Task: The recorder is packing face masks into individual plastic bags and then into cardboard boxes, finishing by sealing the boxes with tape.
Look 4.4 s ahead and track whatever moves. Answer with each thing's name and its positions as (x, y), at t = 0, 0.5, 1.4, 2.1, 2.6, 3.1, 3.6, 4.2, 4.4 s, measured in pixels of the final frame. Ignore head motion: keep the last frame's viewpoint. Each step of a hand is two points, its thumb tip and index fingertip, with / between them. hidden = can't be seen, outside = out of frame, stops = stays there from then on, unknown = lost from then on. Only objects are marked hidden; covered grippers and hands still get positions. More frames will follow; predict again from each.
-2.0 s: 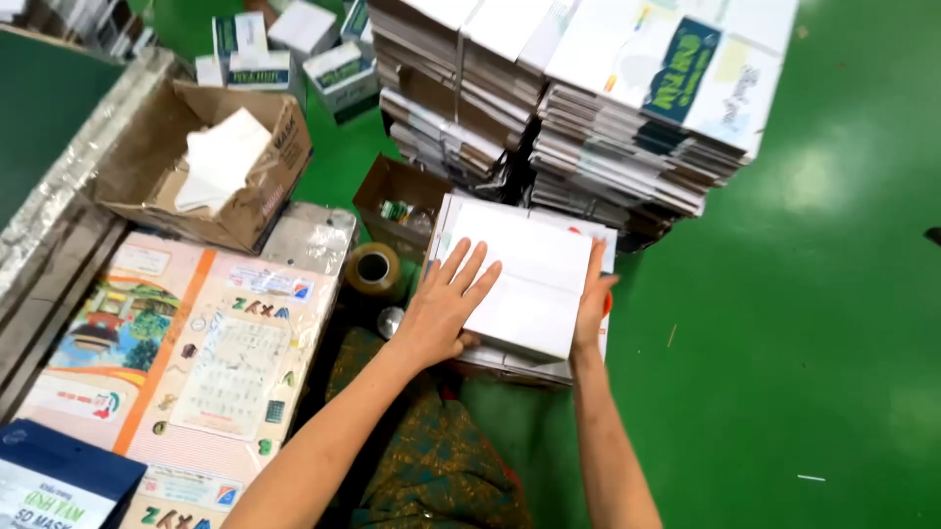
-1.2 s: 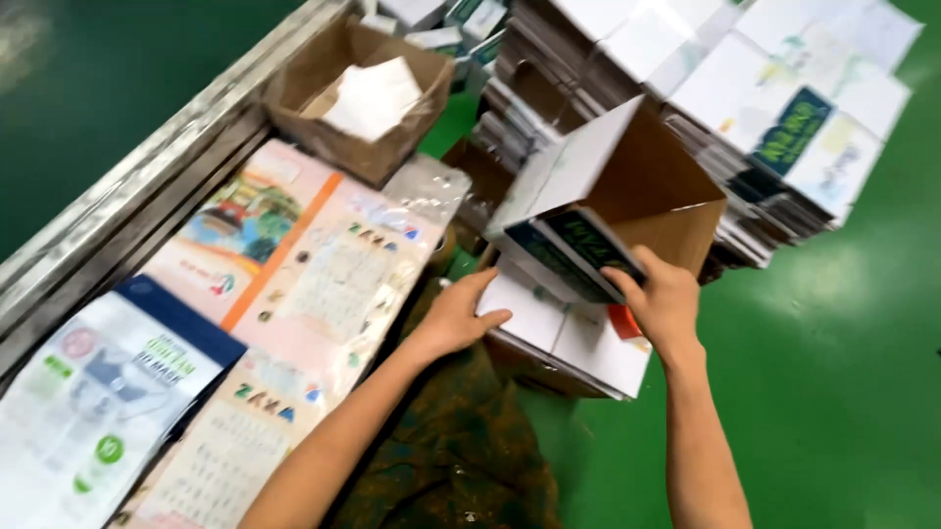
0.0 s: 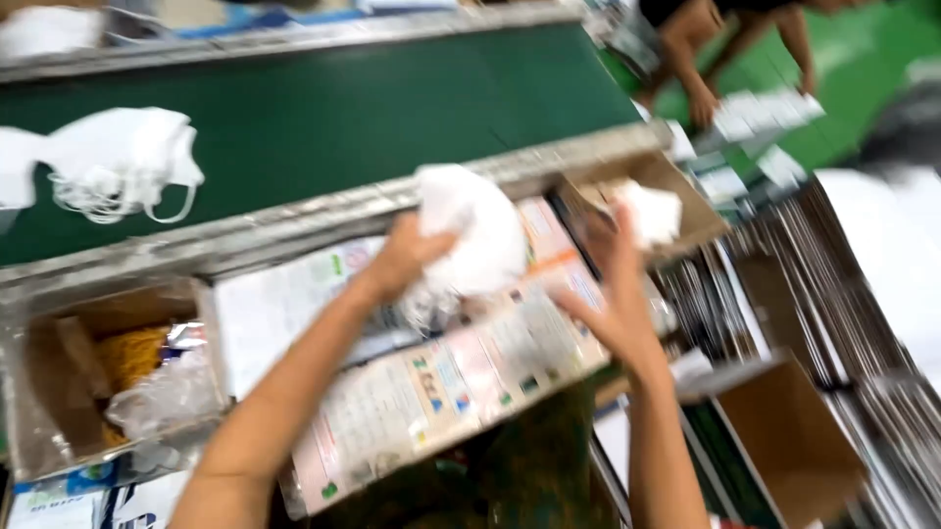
stack of white face masks: (463, 242) (636, 315) (531, 361) (569, 317) (555, 317) (535, 320) (500, 322) (550, 334) hidden
white and blue mask bag: (301, 309) (301, 309) (301, 309) (328, 314) (402, 298) (400, 314) (464, 361) (507, 380) (518, 374)
left hand: (451, 245)/(461, 229) (492, 342)/(486, 307) (537, 388)/(533, 333) (443, 293)/(415, 283) (461, 304)/(462, 300) (466, 306)/(470, 307) (494, 328)/(474, 258) (561, 394)/(564, 347) (557, 378)/(548, 354)
right hand: (553, 296)/(623, 207) (618, 327)/(638, 305) (528, 383)/(531, 353) (539, 343)/(559, 312) (530, 352)/(541, 327) (516, 348)/(522, 328) (517, 339)/(517, 310) (555, 377)/(559, 364) (558, 377)/(557, 371)

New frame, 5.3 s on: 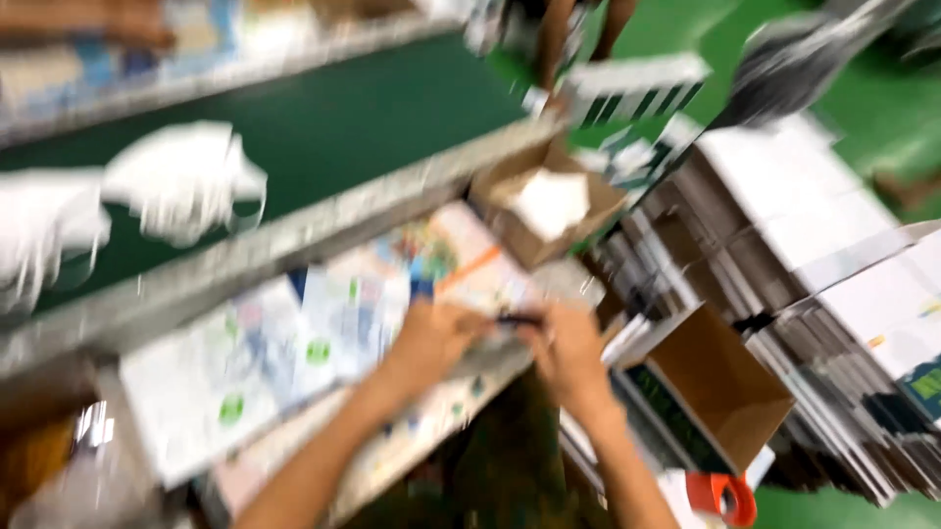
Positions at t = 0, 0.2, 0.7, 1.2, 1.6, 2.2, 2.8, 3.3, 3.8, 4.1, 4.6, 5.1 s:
stack of white face masks: (184, 179) (184, 179) (196, 178) (442, 297) (574, 336) (471, 379) (478, 422) (461, 312) (458, 367) (464, 369) (454, 365) (434, 383)
white and blue mask bag: (493, 345) (469, 307) (447, 269) (451, 279) (454, 288) stops
white and blue mask bag: (353, 313) (353, 313) (353, 313) (353, 313) (353, 313) (353, 313) (353, 313) (346, 311) (329, 341) (334, 336) (345, 323) (421, 405)
left hand: (479, 334)/(486, 327) (435, 266)/(430, 246) (255, 190)/(193, 158) (438, 281)/(432, 238) (448, 364)/(438, 320) (484, 390)/(455, 328) (482, 426)/(503, 391) (397, 345)/(391, 321) (392, 345)/(389, 347) (396, 340)/(387, 339) (400, 340)/(394, 338) (442, 354)/(408, 295)
right hand: (523, 334)/(529, 314) (481, 332)/(540, 258) (482, 284)/(501, 249) (481, 278)/(484, 220) (578, 312)/(600, 289) (472, 384)/(474, 345) (468, 394)/(469, 332) (448, 323)/(487, 317) (446, 379)/(457, 343) (449, 379)/(463, 346) (440, 372)/(451, 341) (454, 360)/(443, 336)

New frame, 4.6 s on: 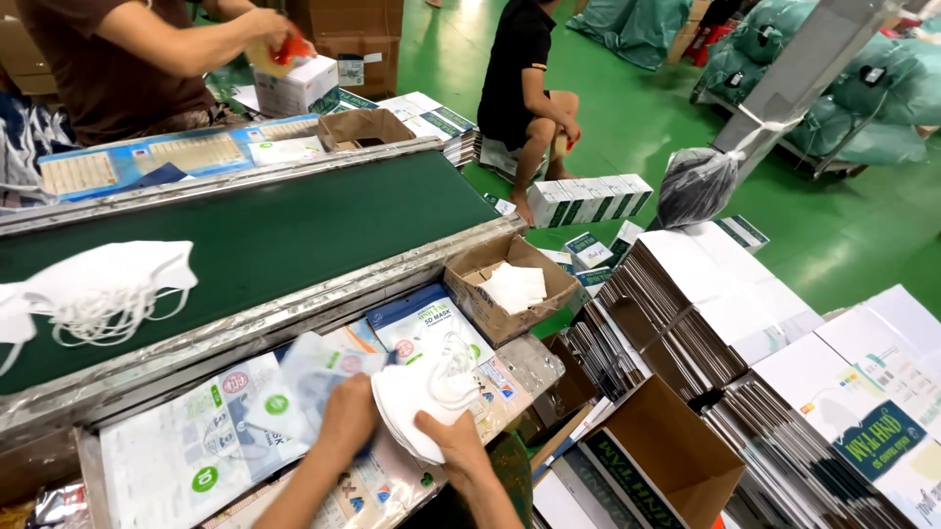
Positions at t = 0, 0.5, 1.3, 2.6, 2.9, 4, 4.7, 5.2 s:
stack of white face masks: (426, 397) (406, 392) hidden hidden hidden hidden hidden hidden
stack of white face masks: (15, 320) (15, 320) (15, 320) (44, 283) (100, 269) (458, 367) (426, 426) (424, 414)
white and blue mask bag: (326, 375) (396, 432) (417, 420) (414, 318) stops
left hand: (377, 393)/(372, 391) (416, 388)/(388, 335) (434, 402)/(436, 384) (175, 279)/(76, 236) (139, 282)/(134, 279) (457, 450)/(441, 379) (443, 452)/(419, 390) (440, 438)/(423, 387)
right hand: (415, 417)/(425, 391) (427, 396)/(417, 373) (456, 403)/(447, 383) (445, 329)/(452, 299) (449, 341)/(452, 322) (487, 364)/(503, 337) (444, 432)/(442, 400) (441, 441)/(454, 382)

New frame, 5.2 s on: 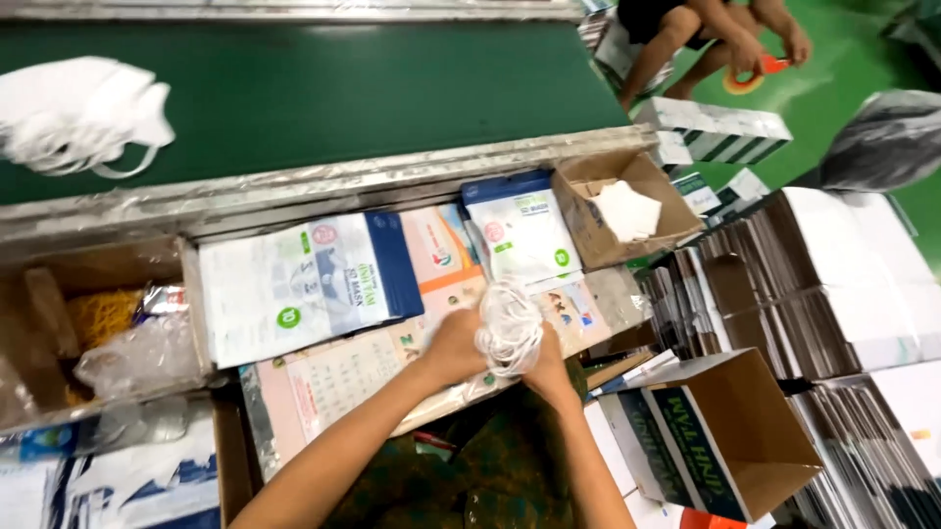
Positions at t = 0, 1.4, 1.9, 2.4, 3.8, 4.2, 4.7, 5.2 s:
stack of white face masks: (509, 328) hidden hidden (533, 326) hidden hidden hidden hidden
white and blue mask bag: (309, 285) (294, 295) (456, 258) (513, 263) (525, 351) (546, 348) (456, 332) (502, 253)
left hand: (505, 350)/(500, 297) (386, 263)/(378, 264) (477, 288)/(477, 247) (534, 304)/(517, 224) (544, 352)/(542, 342) (529, 338)/(529, 333) (370, 313)/(388, 315) (278, 267)/(288, 256)

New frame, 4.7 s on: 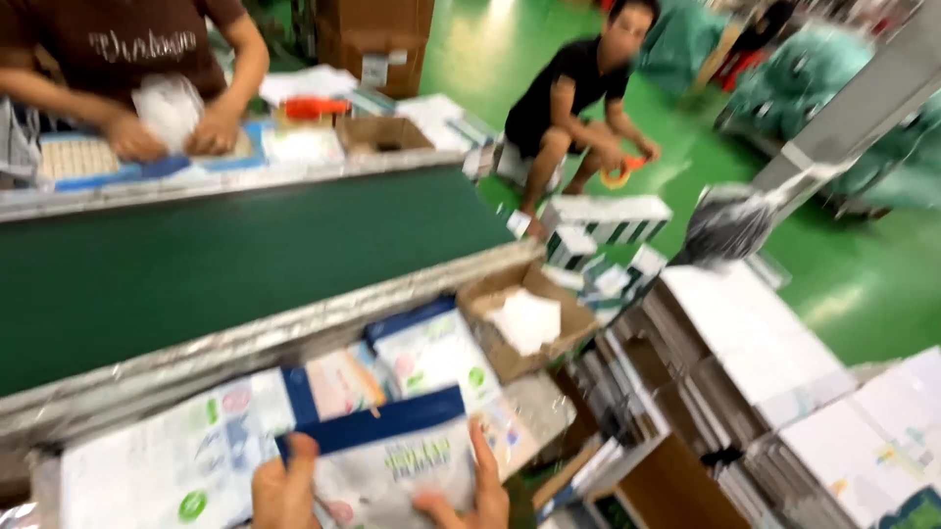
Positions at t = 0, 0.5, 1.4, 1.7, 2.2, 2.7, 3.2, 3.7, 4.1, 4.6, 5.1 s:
stack of white face masks: outside outside (29, 280) (304, 358) (558, 516) (417, 447) (418, 483) (417, 479) (425, 480) (424, 461) (449, 471)
white and blue mask bag: (390, 467) (427, 372) (429, 363) stops
white and blue mask bag: (176, 458) (176, 458) (176, 458) (176, 458) (176, 458) (176, 458) (176, 458) (176, 458) (176, 458) (176, 458) (214, 466)
left hand: (297, 460)/(319, 457) (191, 424)/(206, 407) (82, 290)/(52, 263) (301, 351)/(307, 319) (334, 445)/(342, 406) (414, 470)/(413, 441) (413, 492)/(393, 428) (421, 487)/(414, 440) (419, 500)/(422, 439) (368, 409)/(358, 404) (313, 400)/(311, 399)
right hand: (421, 501)/(481, 429) (445, 386)/(475, 325) (437, 438)/(441, 417) (425, 404)/(463, 329) (512, 424)/(519, 397) (451, 461)/(499, 405) (418, 481)/(418, 449) (413, 475)/(414, 443) (413, 477)/(420, 433) (442, 478)/(443, 449) (437, 490)/(450, 463)

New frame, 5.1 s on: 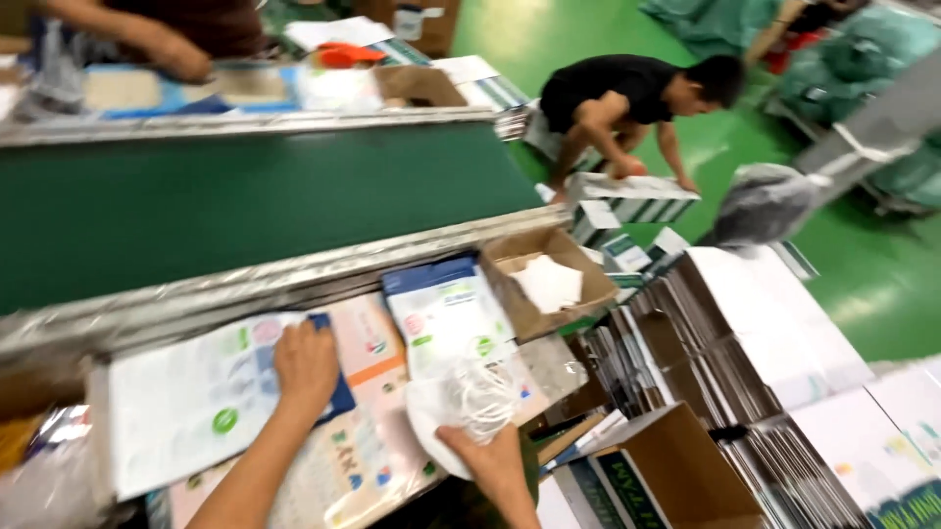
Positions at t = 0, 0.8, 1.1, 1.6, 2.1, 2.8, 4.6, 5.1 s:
stack of white face masks: (460, 411) (420, 406) hidden hidden hidden hidden hidden hidden
white and blue mask bag: (228, 400) (362, 390) (423, 414) (431, 447) (460, 430) (409, 331) (439, 308) (439, 308)
left hand: (322, 346)/(320, 345) (394, 397)/(384, 341) (456, 434)/(456, 386) (449, 448)/(442, 421) (454, 423)/(457, 401) (367, 299)/(359, 284) unknown
right hand: (443, 435)/(455, 412) (424, 417)/(429, 391) (457, 439)/(463, 431) (454, 450)/(453, 437) (472, 432)/(489, 397) (441, 360)/(489, 300) (510, 363)/(498, 389) (519, 365)/(514, 389)

